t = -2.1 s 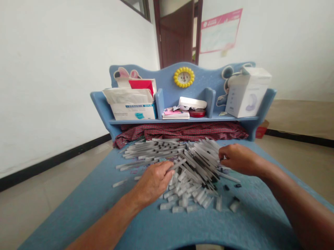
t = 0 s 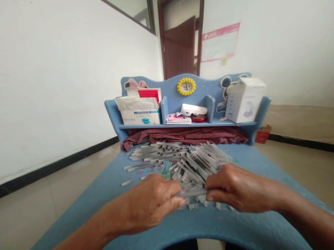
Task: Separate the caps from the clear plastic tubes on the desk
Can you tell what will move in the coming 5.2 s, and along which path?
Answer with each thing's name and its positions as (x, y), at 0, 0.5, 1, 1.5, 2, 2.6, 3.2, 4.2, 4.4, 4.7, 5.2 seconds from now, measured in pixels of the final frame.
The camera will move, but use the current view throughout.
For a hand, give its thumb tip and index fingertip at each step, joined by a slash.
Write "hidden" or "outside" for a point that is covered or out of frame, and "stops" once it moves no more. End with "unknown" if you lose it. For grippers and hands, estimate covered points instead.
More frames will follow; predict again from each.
clear plastic tube: (193, 192) (236, 179) (208, 156) hidden hidden hidden hidden hidden hidden hidden hidden
clear plastic tube: hidden hidden hidden hidden (158, 163) (196, 170) (194, 168) (195, 169) (195, 169) (195, 170) (190, 167)
small black cap: hidden hidden hidden hidden hidden hidden hidden (205, 166) (206, 165) (207, 163) (212, 154)
left hand: (181, 202)/(173, 211) (155, 205)/(147, 221) (180, 184)/(176, 181) (140, 167)/(143, 169) (155, 167)/(154, 169) (188, 175)/(189, 178) (186, 174)/(188, 176) (188, 174)/(189, 178) (188, 175)/(190, 179) (187, 176)/(184, 189) (183, 172)/(181, 181)
right hand: (209, 198)/(217, 205) (240, 179)/(248, 191) (211, 157)/(218, 162) (216, 154)/(222, 160) (211, 156)/(215, 162) (202, 168)/(208, 173) (201, 166)/(204, 171) (201, 170)/(203, 169) (200, 166)/(206, 175) (203, 168)/(206, 166) (210, 158)/(213, 154)

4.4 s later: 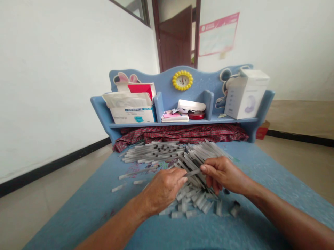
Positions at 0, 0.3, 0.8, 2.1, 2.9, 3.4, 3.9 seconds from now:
clear plastic tube: (193, 172) (193, 173) (187, 171) (187, 168) (195, 180) hidden hidden
small black cap: (205, 167) (206, 166) (212, 156) (223, 170) hidden hidden hidden
left hand: (186, 179)/(187, 183) (184, 180)/(181, 195) (180, 176)/(178, 186) (180, 175)/(183, 176) (187, 184)/(188, 184) unknown
right hand: (199, 170)/(205, 179) (202, 171)/(205, 168) (210, 160)/(213, 155) (228, 172)/(225, 175) (203, 181)/(205, 185) outside unknown

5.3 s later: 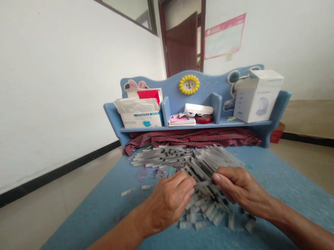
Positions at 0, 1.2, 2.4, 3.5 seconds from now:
clear plastic tube: (202, 183) (200, 182) (198, 182) (180, 168)
small black cap: hidden (211, 178) (212, 174) (222, 166)
left hand: (192, 192)/(196, 192) (190, 190)/(194, 191) (189, 188)/(192, 198) (175, 173)/(175, 178)
right hand: (212, 177)/(227, 193) (207, 182)/(208, 183) (211, 180)/(212, 178) (226, 169)/(222, 171)

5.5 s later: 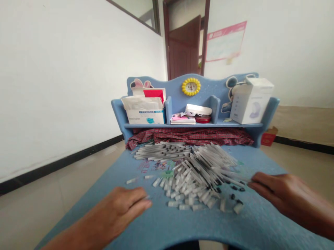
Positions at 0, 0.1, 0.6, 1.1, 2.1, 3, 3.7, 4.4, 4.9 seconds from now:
clear plastic tube: hidden hidden hidden hidden (199, 180) (198, 178) (198, 177) (193, 171) (181, 162)

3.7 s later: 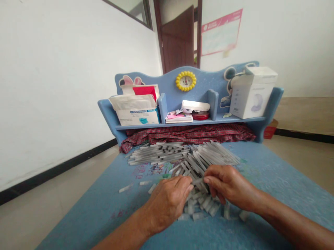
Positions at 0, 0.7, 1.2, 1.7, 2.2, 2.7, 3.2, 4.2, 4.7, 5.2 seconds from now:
clear plastic tube: (198, 181) (192, 175) (179, 164) (185, 170) (201, 188) (197, 231) (229, 183) hidden hidden hidden
left hand: (190, 187)/(192, 190) (184, 179)/(186, 183) (174, 169)/(174, 174) (180, 176)/(182, 176) (194, 192)/(194, 197) outside (156, 211)/(147, 225) (146, 161)/(150, 165) (172, 171)/(174, 172) (192, 186)/(192, 187)
right hand: (204, 180)/(210, 189) (214, 163)/(216, 160) (219, 166)/(217, 168) (237, 183)/(234, 186) (208, 190)/(211, 190) unknown

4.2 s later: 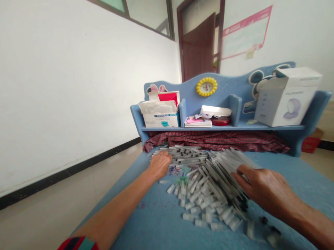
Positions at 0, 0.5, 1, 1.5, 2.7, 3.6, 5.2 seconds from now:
clear plastic tube: hidden hidden (221, 185) (219, 184) (218, 179) (197, 162) (222, 186)
left hand: (166, 160)/(169, 163) (191, 172)/(192, 174) (211, 190)/(211, 192) (209, 190)/(210, 192) (209, 186)/(210, 188) (191, 166)/(192, 171) (211, 189)/(212, 193)
right hand: (235, 174)/(242, 180) (228, 179)/(234, 190) (230, 184)/(233, 194) (228, 182)/(239, 198) (230, 180)/(233, 182) (250, 167)/(242, 169) (231, 187)/(231, 188)

